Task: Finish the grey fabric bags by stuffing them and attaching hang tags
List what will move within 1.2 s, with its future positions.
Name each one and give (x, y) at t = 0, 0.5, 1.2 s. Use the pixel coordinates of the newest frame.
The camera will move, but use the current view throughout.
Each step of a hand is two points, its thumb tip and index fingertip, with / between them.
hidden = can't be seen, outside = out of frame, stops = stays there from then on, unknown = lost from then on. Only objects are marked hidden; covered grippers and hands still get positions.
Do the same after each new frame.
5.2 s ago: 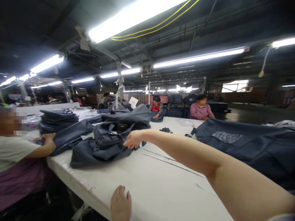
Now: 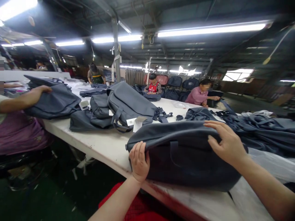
grey fabric bag: (184, 153) (184, 153) (195, 159)
left hand: (146, 152)/(145, 143) (139, 156)/(144, 149) (183, 145)/(186, 140)
right hand: (210, 135)/(202, 127) (167, 153)/(167, 149) (205, 152)/(202, 150)

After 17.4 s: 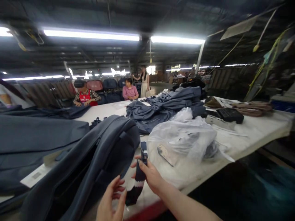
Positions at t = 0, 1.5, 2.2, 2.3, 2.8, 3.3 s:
grey fabric bag: (94, 169) (84, 165) (105, 153) (106, 153) (102, 155) (95, 161)
left hand: (124, 192)/(120, 179) outside outside outside outside outside
right hand: (140, 162)/(137, 158) outside/(66, 210) outside outside outside outside

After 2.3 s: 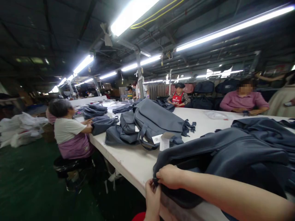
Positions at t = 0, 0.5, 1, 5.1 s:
grey fabric bag: (219, 165) (212, 162) (210, 162) (204, 149)
left hand: (161, 185)/(155, 179) (156, 186)/(155, 187) (157, 187)/(157, 187) unknown
right hand: (159, 182)/(161, 181) (159, 180)/(162, 180) (157, 182)/(161, 182) outside

